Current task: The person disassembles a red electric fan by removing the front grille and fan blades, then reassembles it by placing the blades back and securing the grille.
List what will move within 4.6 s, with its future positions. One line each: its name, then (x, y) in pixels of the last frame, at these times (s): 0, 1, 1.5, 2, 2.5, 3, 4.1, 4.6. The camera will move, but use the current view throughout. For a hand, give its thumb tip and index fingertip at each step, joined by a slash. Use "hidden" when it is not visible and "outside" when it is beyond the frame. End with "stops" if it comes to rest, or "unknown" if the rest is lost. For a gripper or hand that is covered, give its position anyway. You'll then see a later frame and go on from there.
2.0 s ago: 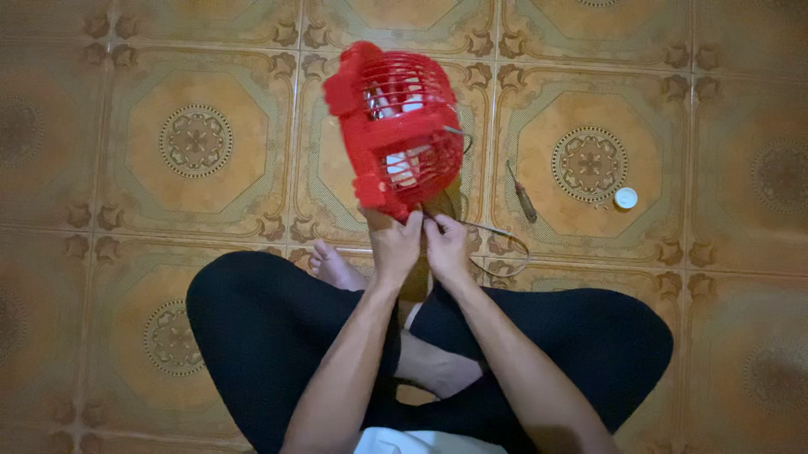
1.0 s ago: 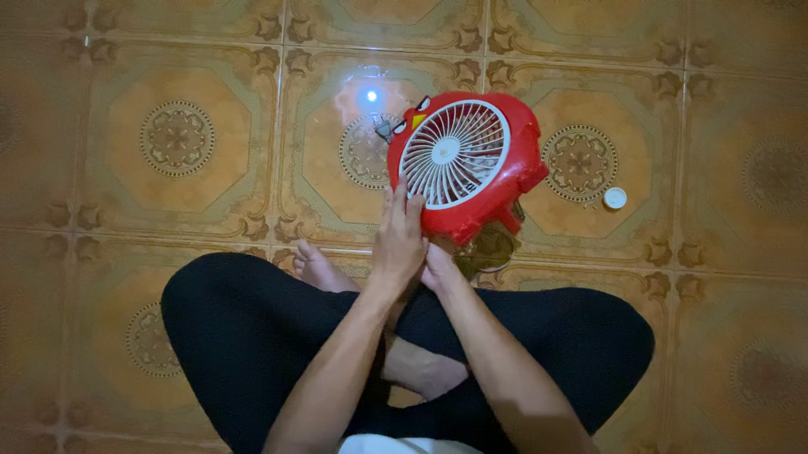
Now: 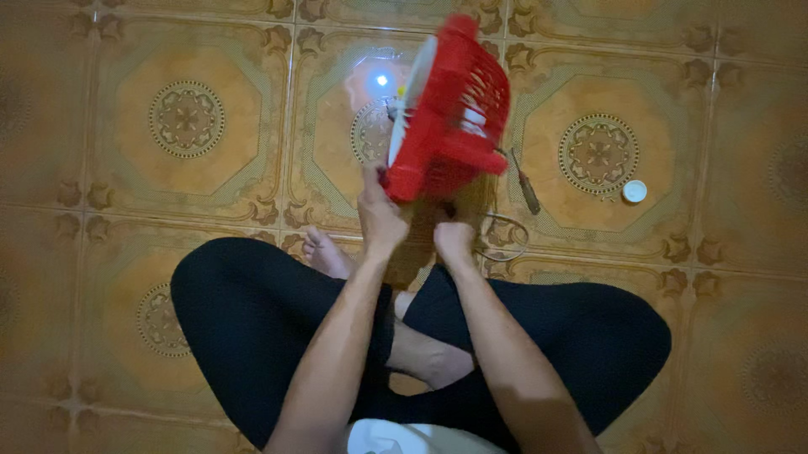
red electric fan: (444, 116) (334, 132) (354, 141) (377, 142) (417, 139) (421, 137) (407, 136) (409, 139)
brown-handled screwdriver: (525, 187) (525, 187) (525, 187) (525, 187) (525, 187) (525, 187) (531, 169) (498, 180)
left hand: (402, 199)/(387, 170) (372, 185)/(368, 178) (383, 193)/(383, 186) (411, 194)/(414, 187) (437, 201)/(441, 196) (437, 202)/(442, 199) (437, 201)/(431, 210) (432, 196)/(439, 199)
right hand: (431, 231)/(431, 223) (391, 242)/(393, 235) (423, 206)/(423, 203) (550, 171)/(551, 170) (600, 181)/(601, 176) (607, 174)/(611, 172) (518, 169)/(525, 160) (488, 181)/(489, 177)

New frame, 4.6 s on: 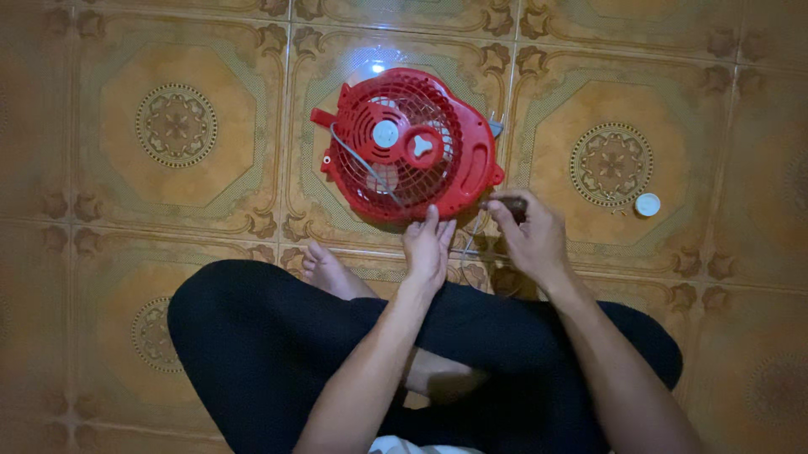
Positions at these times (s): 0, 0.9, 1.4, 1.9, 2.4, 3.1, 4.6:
red electric fan: (407, 146) (415, 142) (419, 148) (418, 149) (419, 149) (421, 149) (423, 143)
brown-handled screwdriver: (506, 204) (484, 215) hidden hidden hidden hidden hidden
left hand: (431, 208)/(437, 210) (441, 211)/(428, 210) (446, 214)/(451, 214) (445, 214)/(446, 207) (445, 215)/(445, 206) (448, 213)/(450, 208) (453, 209)/(454, 203)
right hand: (495, 204)/(495, 198) (467, 215)/(475, 206) (445, 214)/(462, 209) (456, 228)/(463, 220) (465, 215)/(475, 216) (464, 219)/(474, 219) (461, 215)/(463, 197)

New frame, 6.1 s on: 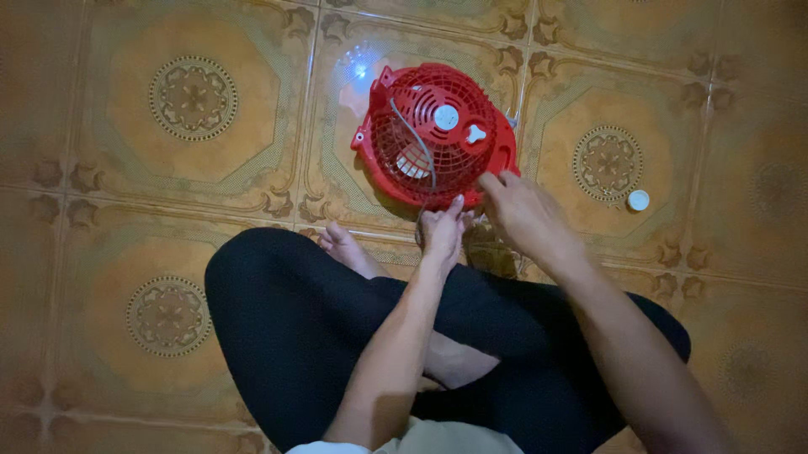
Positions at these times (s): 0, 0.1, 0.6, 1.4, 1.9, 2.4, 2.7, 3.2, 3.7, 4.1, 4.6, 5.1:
left hand: (460, 201)/(459, 198) (460, 196)/(461, 200) (457, 197)/(447, 198) (458, 197)/(452, 190) (458, 197)/(453, 195) (459, 196)/(456, 192) (458, 198)/(448, 191) (456, 197)/(445, 196) (457, 196)/(441, 198) (456, 198)/(442, 192) (454, 198)/(443, 197) (453, 199)/(440, 191)
right hand: (485, 199)/(484, 184) (485, 204)/(481, 182) (492, 188)/(493, 167) (493, 185)/(497, 168) (489, 191)/(494, 161) (484, 192)/(487, 158) (486, 197)/(490, 148) (485, 185)/(497, 154) (493, 182)/(503, 153) (491, 188)/(503, 153) (486, 198)/(489, 158) (482, 189)/(494, 173)

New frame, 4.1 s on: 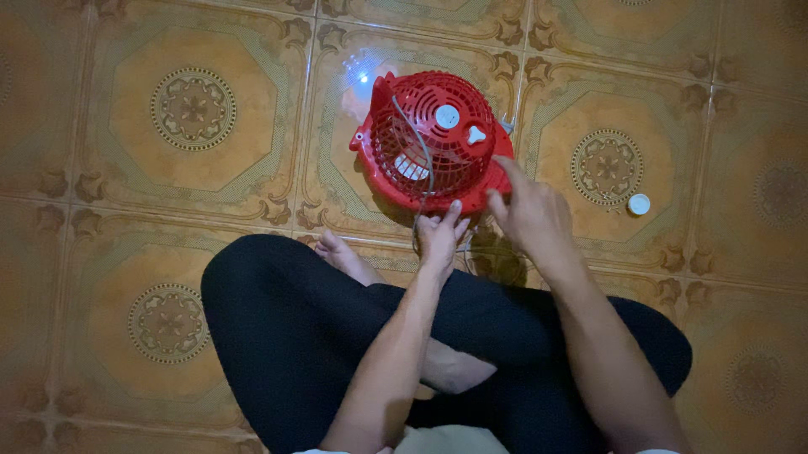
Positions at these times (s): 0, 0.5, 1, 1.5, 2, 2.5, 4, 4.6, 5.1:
brown-handled screwdriver: hidden (500, 200) (497, 199) (498, 199) (497, 200) (497, 195) hidden hidden (522, 190)
right hand: (489, 195)/(500, 160) (483, 205)/(485, 165) (480, 196)/(492, 179) (484, 194)/(490, 172) (480, 205)/(485, 171) (478, 189)/(489, 178) (475, 190)/(482, 171) (476, 201)/(482, 183) (509, 201)/(505, 181)

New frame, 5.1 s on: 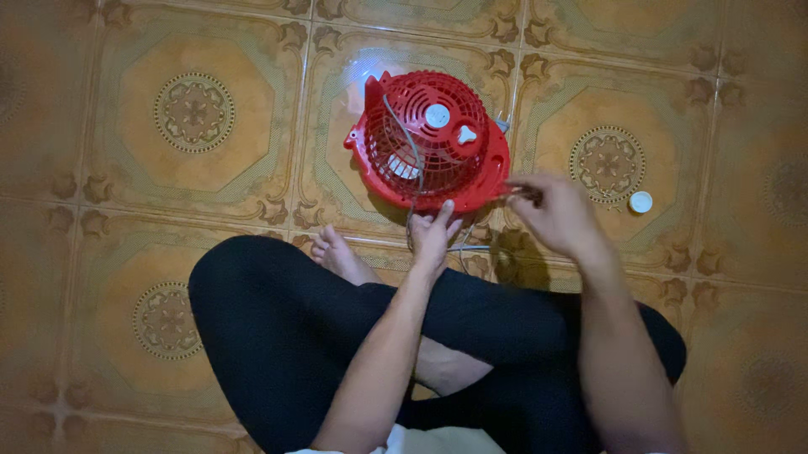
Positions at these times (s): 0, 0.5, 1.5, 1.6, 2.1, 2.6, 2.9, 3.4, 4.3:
red electric fan: (427, 143) (430, 142) (425, 133) (421, 131) (405, 106) (470, 95) (478, 97) (501, 103) (500, 108)
brown-handled screwdriver: (523, 190) (573, 154) (557, 181) stops
left hand: (448, 203)/(435, 202) (440, 201)/(434, 200) (433, 193)/(430, 186) (433, 190)/(427, 181) (428, 173)/(394, 167) (461, 168)/(432, 149) (470, 170)/(438, 150) (464, 211)/(468, 157) (455, 202)/(460, 158)
right hand: (512, 202)/(508, 182) (577, 158)/(584, 155) (456, 212)/(454, 191) (453, 209)/(453, 190) (430, 203)/(435, 185) (442, 203)/(440, 189) (444, 205)/(441, 186) (472, 189)/(467, 182) (488, 189)/(484, 176)

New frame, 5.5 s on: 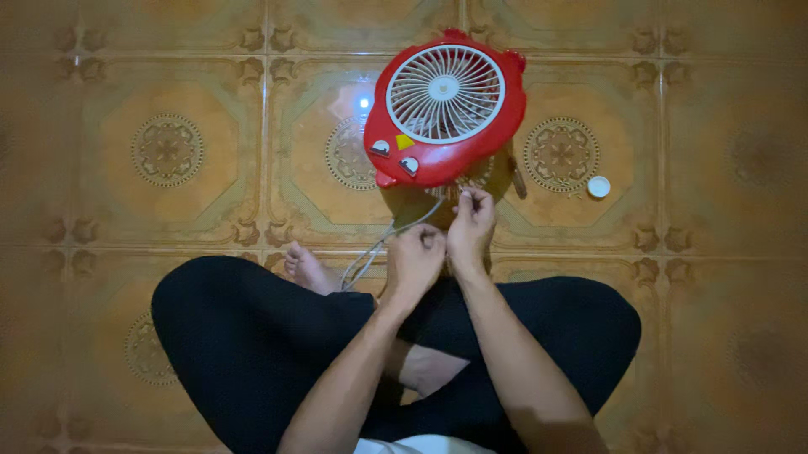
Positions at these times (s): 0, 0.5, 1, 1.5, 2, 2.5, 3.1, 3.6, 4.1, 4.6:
red electric fan: (444, 111) (444, 111) (444, 111) (444, 111) (443, 126) (430, 136) (408, 163) (405, 165) stops
left hand: (439, 234)/(438, 234) (541, 209)/(537, 198) (563, 217)/(563, 199) (559, 222)/(559, 193) (398, 197)/(356, 182) (371, 188)/(352, 167) (354, 189)/(333, 170) (347, 171)/(311, 156) (353, 175)/(322, 158) (357, 179)/(323, 161)
right hand: (467, 191)/(465, 189) (568, 202)/(565, 201) (582, 210)/(583, 204) (587, 202)/(587, 192) (520, 136)/(527, 123) (487, 164)/(494, 157) (491, 188)/(510, 193) (481, 174)/(493, 167) (475, 178)/(491, 168) (475, 182)/(487, 169)

